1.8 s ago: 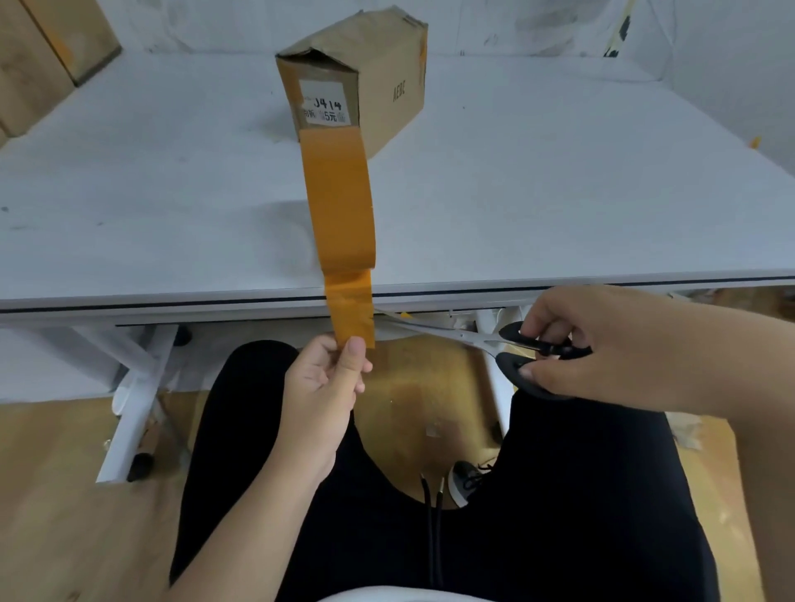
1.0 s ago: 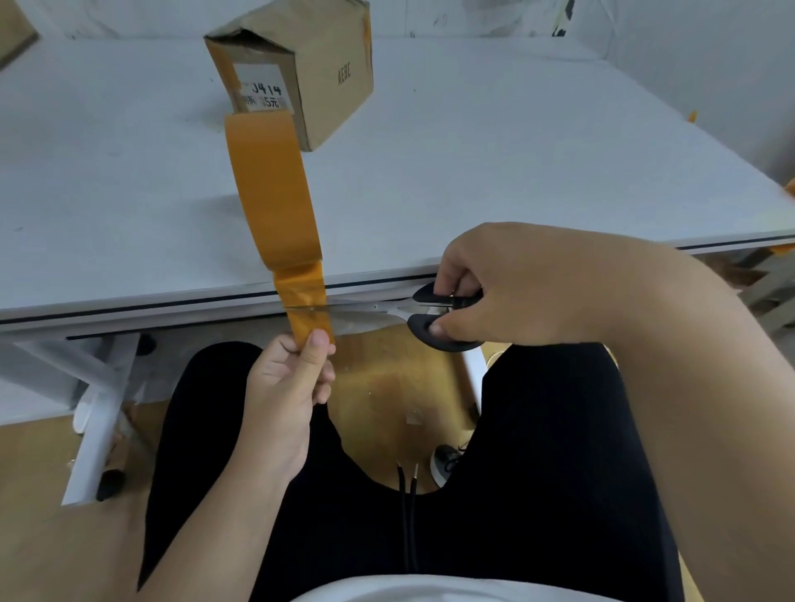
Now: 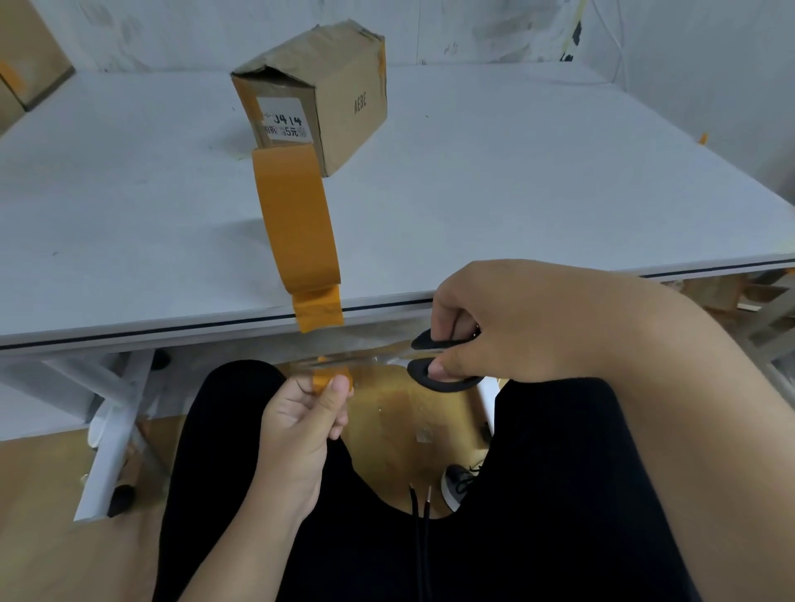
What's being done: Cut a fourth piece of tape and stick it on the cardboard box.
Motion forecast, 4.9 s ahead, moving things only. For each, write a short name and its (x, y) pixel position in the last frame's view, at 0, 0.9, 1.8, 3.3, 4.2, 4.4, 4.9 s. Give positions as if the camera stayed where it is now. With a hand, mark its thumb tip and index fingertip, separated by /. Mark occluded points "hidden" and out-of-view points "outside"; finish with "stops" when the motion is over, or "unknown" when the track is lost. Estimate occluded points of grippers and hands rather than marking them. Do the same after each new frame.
black-handled scissors: (400, 355) (502, 287) (442, 234) (400, 224) stops
short piece of orange tape: (329, 381) (289, 371) (227, 108) (313, 120) stops
left hand: (345, 378)/(343, 388) (282, 409)/(282, 385) (238, 129)/(233, 90) (303, 116)/(301, 107) (302, 125)/(294, 129) (302, 121)/(297, 128) (303, 117)/(299, 126)
right hand: (419, 367)/(429, 341) (551, 304)/(528, 265) (463, 227)/(464, 215) (327, 113)/(333, 119) (329, 115)/(337, 123) stops

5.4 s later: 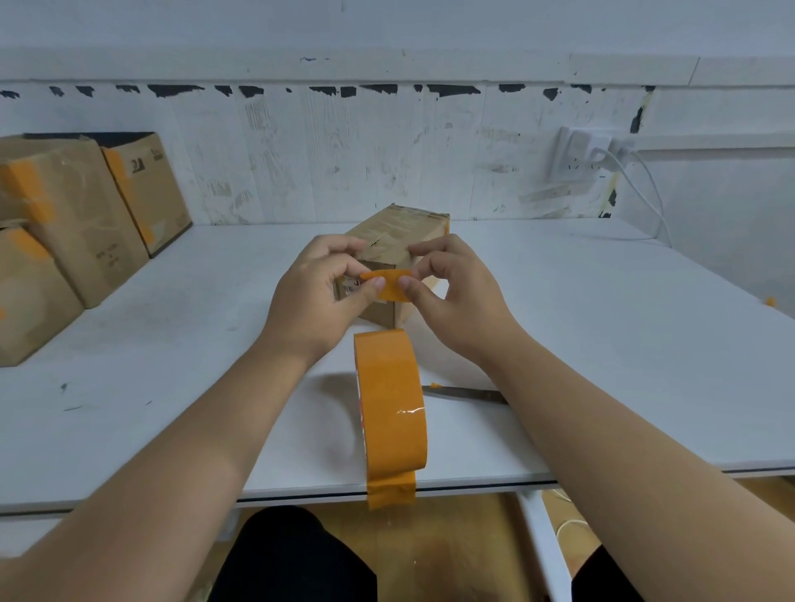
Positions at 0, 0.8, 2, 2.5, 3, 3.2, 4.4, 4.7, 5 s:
left hand: (380, 280)/(375, 282) (382, 278)/(375, 284) (385, 278)/(371, 254) (390, 293)/(372, 253) (378, 272)/(385, 245) (373, 267)/(386, 245) (389, 279)/(389, 254) (390, 292)/(389, 257) (385, 283)/(388, 256)
right hand: (403, 279)/(410, 290) (405, 280)/(412, 286) (403, 280)/(411, 284) (404, 292)/(414, 283) (402, 291)/(394, 243) (408, 280)/(395, 246) (404, 286)/(393, 253) stops

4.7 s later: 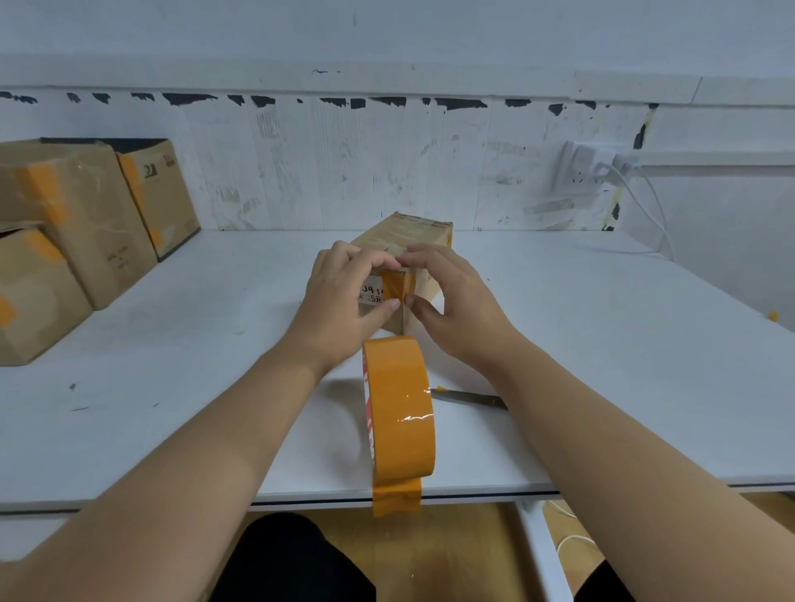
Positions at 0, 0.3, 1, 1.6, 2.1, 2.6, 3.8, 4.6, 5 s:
left hand: (396, 300)/(397, 265) (392, 291)/(396, 265) (382, 271)/(388, 256) (383, 267)/(389, 257) (385, 293)/(395, 264) (391, 297)/(398, 260) (384, 269)/(392, 263) (396, 295)/(401, 263) (397, 302)/(398, 264)
right hand: (411, 299)/(400, 263) (413, 297)/(399, 262) (418, 280)/(400, 257) (423, 274)/(401, 257) (417, 296)/(401, 260) (415, 299)/(399, 260) (423, 272)/(401, 258) (414, 296)/(400, 260) (410, 301)/(401, 259)

